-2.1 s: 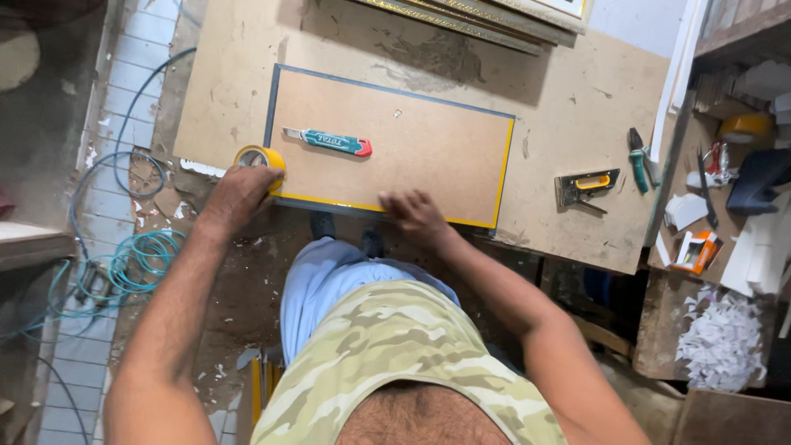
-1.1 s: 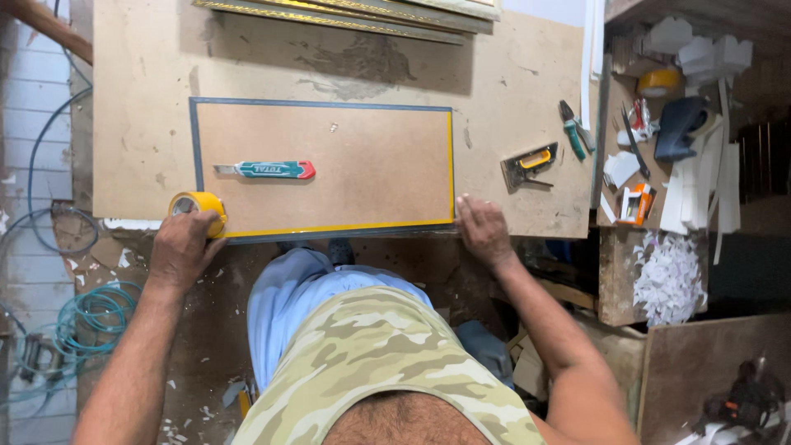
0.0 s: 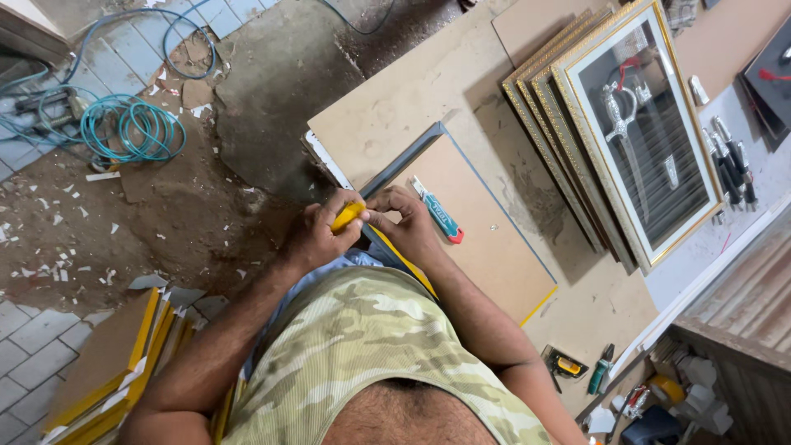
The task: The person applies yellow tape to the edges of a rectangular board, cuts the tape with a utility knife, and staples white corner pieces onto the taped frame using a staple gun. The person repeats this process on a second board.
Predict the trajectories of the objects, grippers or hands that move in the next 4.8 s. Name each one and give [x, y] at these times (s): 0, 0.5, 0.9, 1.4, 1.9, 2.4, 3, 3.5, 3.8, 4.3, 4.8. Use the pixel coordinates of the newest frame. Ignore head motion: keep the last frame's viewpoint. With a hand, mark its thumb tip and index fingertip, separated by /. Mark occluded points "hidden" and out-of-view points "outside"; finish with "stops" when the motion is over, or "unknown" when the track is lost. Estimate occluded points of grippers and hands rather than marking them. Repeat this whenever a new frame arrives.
yellow tape roll: [345, 215] [330, 229] [340, 213] [343, 211] [345, 212] [345, 212] [343, 212] [340, 211] [341, 210] [336, 226] [335, 226]
teal and red utility knife: [439, 213] [439, 213] [439, 213] [439, 213] [439, 213] [439, 213] [430, 211] [421, 241] [421, 241] [401, 239] [365, 239]
left hand: [360, 218]/[358, 200] [348, 231]/[342, 228] [353, 213]/[345, 207] [358, 211]/[350, 205] [359, 213]/[349, 207] [360, 214]/[349, 205] [362, 213]/[348, 204] [362, 211]/[348, 208] [360, 210]/[350, 209] [359, 214]/[347, 214] [356, 215]/[347, 208]
right hand: [364, 216]/[369, 208] [451, 148]/[457, 149] [445, 133]/[451, 133] [446, 131]/[449, 132] [445, 132]/[450, 131] [443, 136]/[466, 110] [425, 218]/[435, 200] [382, 226]/[401, 165] [400, 194]/[432, 136] [398, 248]/[410, 229] [376, 247]/[384, 238]

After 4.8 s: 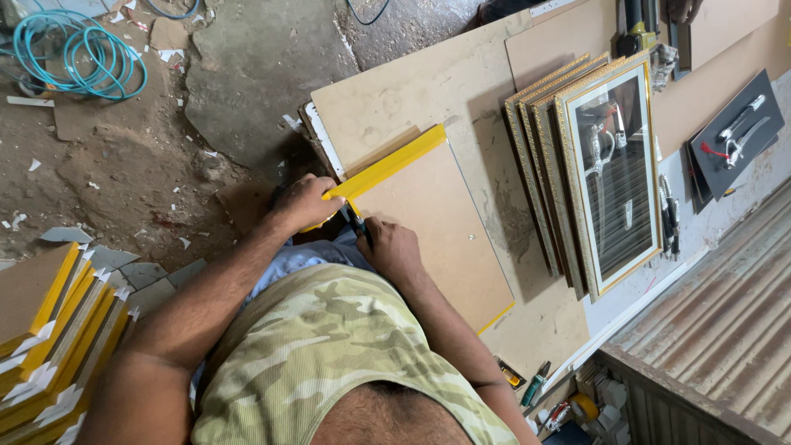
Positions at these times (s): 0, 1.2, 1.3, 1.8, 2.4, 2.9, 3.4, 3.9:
yellow tape roll: [316, 208] [321, 185] [330, 183] [329, 184] [329, 186] [350, 188] [479, 248] [463, 193]
teal and red utility knife: [358, 226] [435, 223] [435, 223] [435, 223] [435, 223] [435, 245] [435, 264] [435, 264]
left hand: [342, 201]/[332, 191] [345, 204]/[328, 179] [359, 203]/[343, 180] [356, 198]/[338, 175] [352, 198]/[333, 170] [364, 194]/[360, 179] [482, 272]/[487, 255] [467, 218]/[463, 197]
right hand: [360, 236]/[369, 229] [376, 216]/[364, 196] [373, 213]/[358, 194] [420, 157]/[414, 149] [349, 208]/[353, 192] [426, 255]/[442, 236] [490, 269]/[489, 268] [520, 329]/[517, 332]

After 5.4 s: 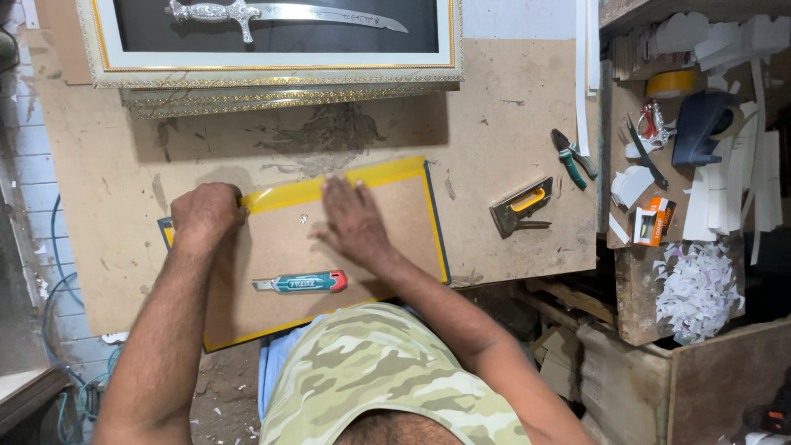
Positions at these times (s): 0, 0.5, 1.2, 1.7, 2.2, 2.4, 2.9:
yellow tape roll: [232, 206] [194, 212] [136, 220] [148, 223] [158, 219] stops
left hand: [242, 213]/[235, 206] [241, 212]/[232, 205] [156, 235]/[157, 231] [162, 237]/[165, 222] [168, 235]/[169, 218] [167, 233]/[168, 219] [161, 231]/[156, 230]
right hand: [313, 233]/[328, 187] [362, 211]/[410, 165] [365, 202]/[405, 165] unknown

